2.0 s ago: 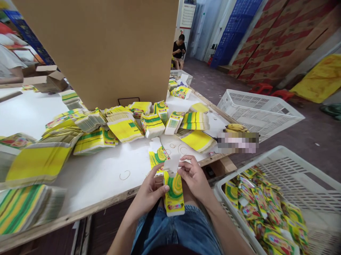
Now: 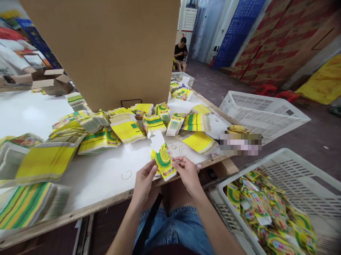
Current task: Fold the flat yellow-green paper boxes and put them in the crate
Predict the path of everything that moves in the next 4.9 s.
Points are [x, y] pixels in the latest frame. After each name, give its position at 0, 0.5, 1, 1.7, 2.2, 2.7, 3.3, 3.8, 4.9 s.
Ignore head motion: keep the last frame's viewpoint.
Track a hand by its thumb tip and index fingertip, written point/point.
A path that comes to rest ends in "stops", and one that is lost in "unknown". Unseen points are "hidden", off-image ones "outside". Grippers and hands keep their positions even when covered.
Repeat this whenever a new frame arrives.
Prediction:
yellow-green paper box: [164, 161] [167, 172] [170, 173] [177, 187] [175, 186] [184, 188] [230, 210] [289, 237] [289, 237]
yellow-green paper box: hidden hidden hidden [161, 158] [161, 158] [161, 158] [161, 159] [166, 168] [170, 175]
left hand: [159, 166]/[160, 161] [164, 169]/[167, 166] [168, 172]/[158, 157] [173, 182]/[169, 164] [174, 182]/[173, 166] [184, 184]/[179, 170] [160, 175]/[162, 167] [160, 166]/[164, 160] [167, 172]/[159, 158]
right hand: [171, 161]/[173, 162] [171, 173]/[171, 173] [173, 172]/[174, 159] [183, 169]/[181, 163] [178, 177]/[177, 168] [187, 172]/[183, 168] [166, 164]/[169, 159] [172, 166]/[174, 167] [174, 172]/[175, 159]

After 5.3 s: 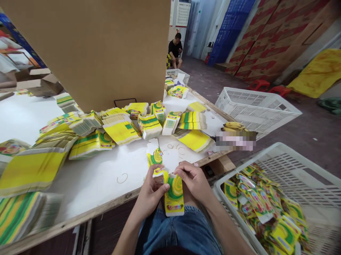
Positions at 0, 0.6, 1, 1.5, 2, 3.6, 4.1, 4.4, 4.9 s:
yellow-green paper box: [174, 193] [172, 188] [174, 190] [186, 191] hidden hidden hidden hidden hidden
yellow-green paper box: [155, 157] [155, 157] [155, 157] [155, 157] [156, 159] [171, 179] [179, 200] [178, 193] [175, 190]
left hand: [169, 184]/[163, 167] [170, 182]/[169, 167] [172, 183]/[169, 169] [182, 185]/[178, 170] [157, 175]/[159, 169] unknown
right hand: [176, 170]/[174, 174] [174, 177]/[174, 168] [176, 172]/[173, 169] [192, 172]/[192, 174] [162, 165]/[165, 161] [175, 175]/[175, 161] [183, 178]/[181, 182] [187, 171]/[184, 166] [178, 182]/[178, 170]

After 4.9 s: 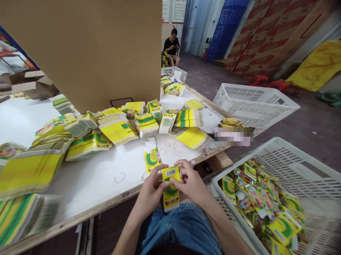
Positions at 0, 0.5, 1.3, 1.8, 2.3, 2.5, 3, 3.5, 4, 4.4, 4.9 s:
yellow-green paper box: [171, 188] [173, 188] [266, 209] hidden hidden hidden hidden hidden hidden hidden hidden
yellow-green paper box: [153, 159] [153, 159] [151, 157] [152, 167] [156, 173] [155, 172] [162, 179] [166, 190] [164, 181] [165, 184] [168, 184]
left hand: [170, 181]/[169, 168] [173, 182]/[169, 169] [154, 173]/[157, 165] [143, 166]/[147, 160] [152, 171]/[156, 162] [154, 168]/[155, 165] [158, 175]/[152, 161] [162, 183]/[159, 168] [163, 179]/[161, 166] [163, 179]/[161, 164] [166, 180]/[164, 165]
right hand: [174, 179]/[174, 168] [176, 174]/[174, 169] [156, 164]/[159, 158] [157, 163]/[161, 162] [159, 172]/[161, 169] [158, 172]/[161, 175] [166, 170]/[164, 156] [167, 173]/[165, 172] [170, 169]/[166, 164] [166, 174]/[166, 164] [171, 175]/[170, 165]

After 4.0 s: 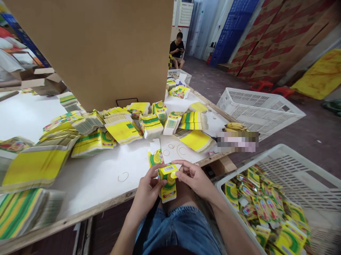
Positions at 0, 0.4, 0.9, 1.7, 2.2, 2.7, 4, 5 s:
yellow-green paper box: [168, 182] [170, 185] [172, 186] [250, 203] [250, 203] [250, 203] [250, 203] hidden
yellow-green paper box: [156, 157] [156, 157] [156, 157] [156, 159] [159, 161] [164, 177] [177, 189] hidden
left hand: [168, 180]/[166, 167] [168, 180]/[166, 165] [171, 181]/[169, 166] [157, 171]/[158, 166] [149, 167]/[148, 162] [162, 170]/[164, 165] [176, 184]/[174, 170] [161, 169]/[161, 163]
right hand: [176, 171]/[172, 166] [171, 175]/[171, 165] [176, 177]/[175, 167] [161, 157]/[163, 153] [163, 159]/[165, 156] [166, 171]/[166, 168] [180, 179]/[176, 168] [204, 159]/[206, 152]

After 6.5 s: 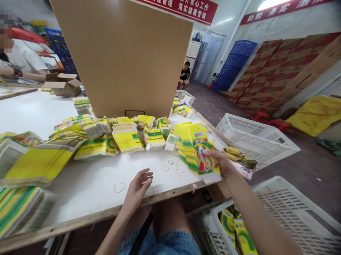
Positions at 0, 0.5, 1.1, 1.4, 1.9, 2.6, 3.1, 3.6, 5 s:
bundle of flat yellow-green boxes: [196, 150] [148, 168] [157, 170] stops
black-handled scissors: [217, 161] [217, 161] [217, 161] [217, 161] [217, 155] [166, 189] [212, 156] hidden [213, 152]
left hand: [151, 178]/[151, 170] [153, 178]/[136, 161] [156, 175]/[153, 161] [150, 168]/[155, 161] [153, 164]/[157, 163] [153, 161]/[156, 163] [151, 150]/[152, 154] unknown
right hand: [199, 152]/[191, 149] [157, 165]/[155, 160] [169, 160]/[167, 160] [219, 155]/[217, 155] [214, 152]/[214, 153] [171, 187]/[160, 197] [205, 156]/[213, 157] [196, 149]/[192, 150] [177, 203]/[176, 208]

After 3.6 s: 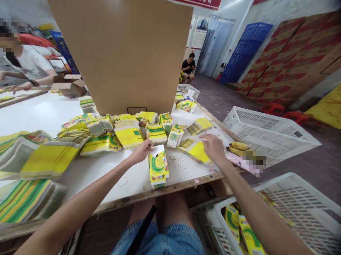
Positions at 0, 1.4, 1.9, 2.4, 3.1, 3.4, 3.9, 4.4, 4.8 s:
bundle of flat yellow-green boxes: [158, 166] [157, 167] [159, 174] stops
yellow-green paper box: hidden hidden hidden [164, 173] [178, 204] [175, 210] [177, 216] [188, 206] [187, 212]
right hand: [197, 144]/[194, 144] [178, 196]/[177, 201] [172, 179]/[170, 182] [171, 177]/[170, 174] [181, 204]/[180, 204] [188, 204]/[192, 187] [185, 210]/[184, 203] [192, 203]/[191, 210] [191, 205]/[191, 207]

